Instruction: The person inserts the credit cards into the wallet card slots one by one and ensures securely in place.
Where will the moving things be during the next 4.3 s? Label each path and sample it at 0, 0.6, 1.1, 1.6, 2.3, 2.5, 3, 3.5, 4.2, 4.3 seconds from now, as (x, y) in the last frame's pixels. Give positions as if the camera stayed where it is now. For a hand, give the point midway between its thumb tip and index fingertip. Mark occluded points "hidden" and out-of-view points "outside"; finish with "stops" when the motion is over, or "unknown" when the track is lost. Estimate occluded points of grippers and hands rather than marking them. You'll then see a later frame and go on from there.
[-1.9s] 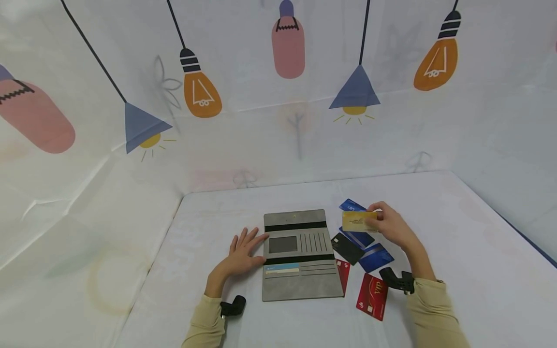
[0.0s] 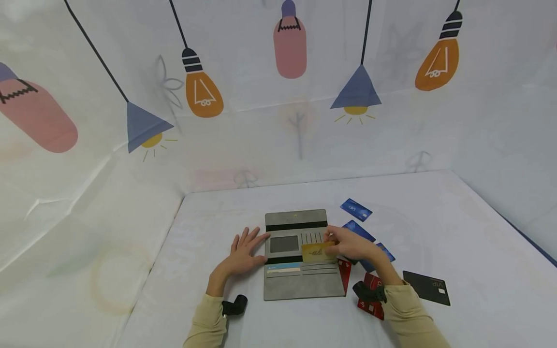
gold credit card: (319, 252) (319, 255) (318, 257) (318, 258) (317, 260) (315, 261) (311, 261) (310, 265) stops
right hand: (328, 250) (329, 253) (327, 254) (325, 255) (321, 268) (316, 274) (314, 280) stops

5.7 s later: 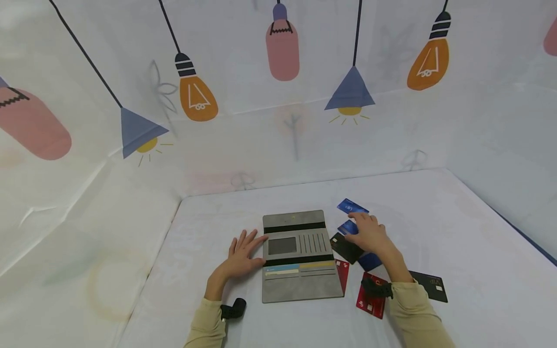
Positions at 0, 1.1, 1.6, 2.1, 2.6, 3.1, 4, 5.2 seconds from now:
blue credit card: (350, 229) (354, 229) (355, 227) (366, 216) (357, 218) (327, 223) (283, 254) (277, 272)
right hand: (351, 229) (364, 236) (366, 230) (377, 218) (365, 216) (335, 222) (288, 251) (283, 275)

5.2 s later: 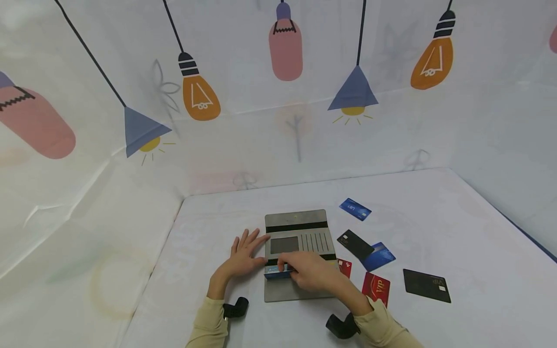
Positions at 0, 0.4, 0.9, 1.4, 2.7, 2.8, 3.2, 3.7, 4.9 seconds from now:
right hand: (286, 274) (285, 266) (284, 273) (279, 283) (275, 285) (275, 287) (274, 290) (276, 293) (320, 239)

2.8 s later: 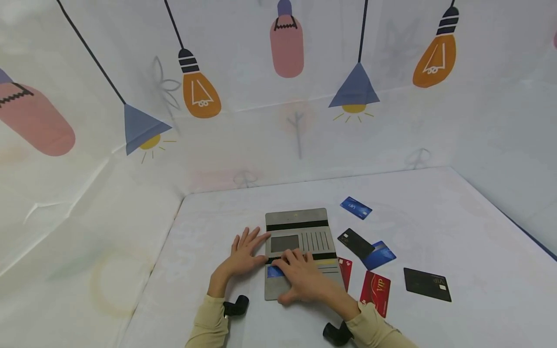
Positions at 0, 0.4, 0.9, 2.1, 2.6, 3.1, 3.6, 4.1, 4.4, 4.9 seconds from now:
black credit card: (356, 244) (356, 244) (356, 244) (356, 244) (356, 244) (353, 242) (353, 241) (351, 240) (351, 239) (349, 233)
right hand: (275, 285) (274, 288) (276, 291) (320, 237) (348, 235) (361, 244) (361, 247) (360, 247) (359, 245) (354, 239)

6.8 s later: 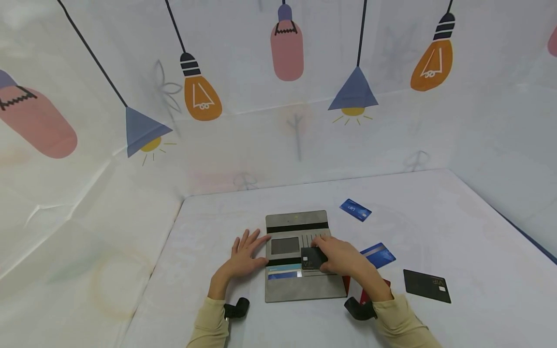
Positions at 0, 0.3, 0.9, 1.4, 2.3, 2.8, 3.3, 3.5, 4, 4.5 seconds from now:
right hand: (318, 263) (318, 259) (318, 261) (318, 261) (318, 263) (317, 275) (317, 277) (317, 278) stops

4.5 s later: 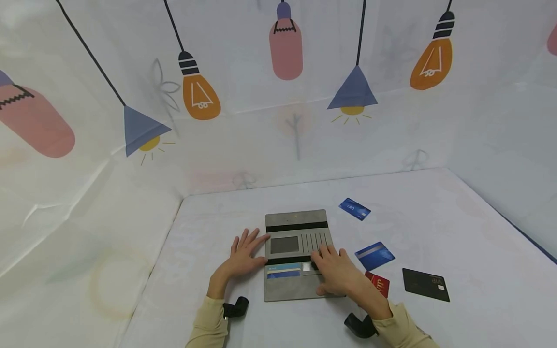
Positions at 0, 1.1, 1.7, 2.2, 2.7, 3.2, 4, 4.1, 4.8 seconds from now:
blue card with silver stripe: (375, 255) (375, 255) (375, 255) (369, 256) (372, 249) (372, 245) (366, 243) (363, 242) (340, 241)
right hand: (316, 281) (315, 280) (334, 274) (369, 259) (380, 252) (381, 247) (376, 238) (373, 237) (349, 237)

